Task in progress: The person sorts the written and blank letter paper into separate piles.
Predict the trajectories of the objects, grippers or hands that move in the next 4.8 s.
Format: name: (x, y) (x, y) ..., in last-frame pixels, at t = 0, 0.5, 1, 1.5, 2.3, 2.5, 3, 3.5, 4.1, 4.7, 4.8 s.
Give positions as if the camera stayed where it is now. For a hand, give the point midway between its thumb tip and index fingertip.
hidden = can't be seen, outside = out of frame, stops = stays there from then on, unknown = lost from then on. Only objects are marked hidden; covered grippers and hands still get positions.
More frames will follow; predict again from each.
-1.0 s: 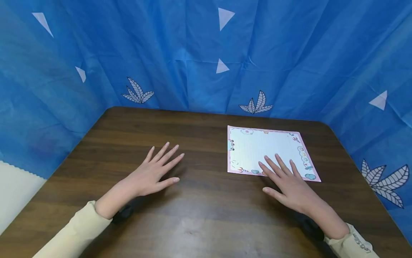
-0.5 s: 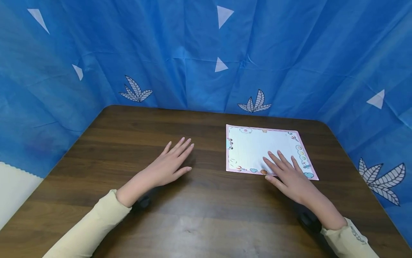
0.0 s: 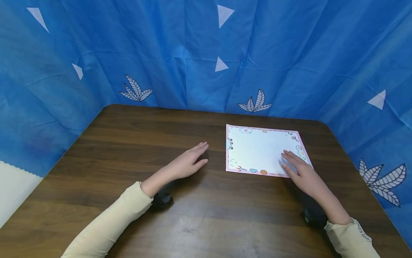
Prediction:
pink-bordered letter paper: (267, 150) (267, 150) (267, 150) (267, 150) (267, 150) (267, 150) (267, 150) (270, 149) (272, 146) (272, 143) (271, 141)
left hand: (207, 154) (221, 152) (224, 150) (228, 152) (231, 153) (232, 152) (230, 149) (228, 149) (228, 148) (227, 146) (225, 146)
right hand: (283, 161) (309, 157) (317, 161) (317, 161) (315, 160) (315, 160) (316, 160) (317, 160) (319, 159) (322, 157) (322, 156)

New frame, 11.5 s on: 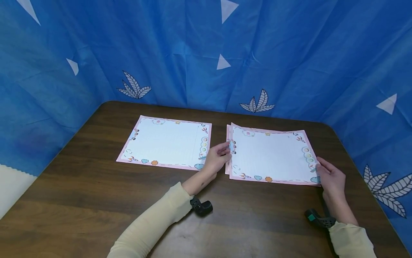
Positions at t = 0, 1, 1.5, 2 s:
pink-bordered letter paper: (272, 156) (271, 153) (268, 146) (241, 137)
left hand: (231, 150) (230, 150) (222, 144) (195, 137)
right hand: (321, 162) (323, 157) (322, 154) (290, 144)

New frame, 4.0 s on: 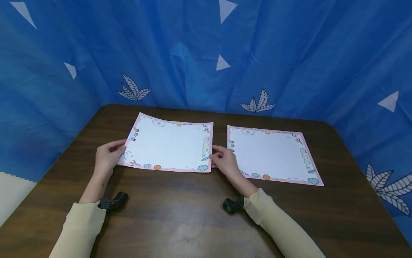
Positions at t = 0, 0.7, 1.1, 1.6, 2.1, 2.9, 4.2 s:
left hand: (121, 143) (122, 146) (122, 147) (123, 146) (118, 139) (197, 134) (231, 153)
right hand: (209, 151) (210, 150) (210, 150) (210, 150) (225, 141) (314, 149) (322, 162)

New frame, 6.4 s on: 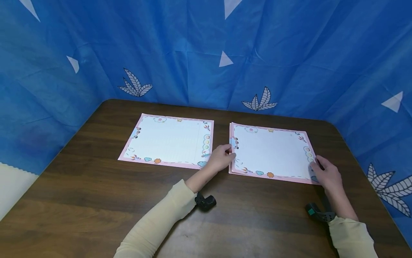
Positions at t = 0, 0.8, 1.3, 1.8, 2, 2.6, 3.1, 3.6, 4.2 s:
pink-bordered letter paper: (274, 152) (273, 151) (274, 151) (271, 151) (271, 151) (271, 151) (273, 151) (271, 151) (252, 142)
left hand: (235, 154) (234, 149) (234, 149) (233, 148) (233, 148) (233, 148) (233, 147) (229, 144) (206, 138)
right hand: (320, 159) (322, 155) (323, 153) (322, 154) (321, 155) (320, 155) (321, 154) (320, 156) (301, 150)

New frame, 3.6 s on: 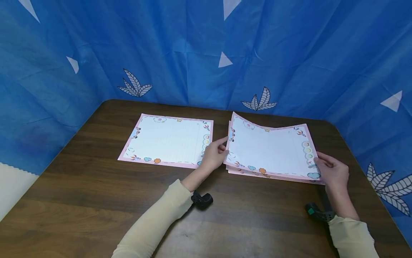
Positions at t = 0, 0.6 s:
pink-bordered letter paper: (270, 150) (252, 142)
left hand: (228, 144) (205, 138)
right hand: (319, 156) (301, 150)

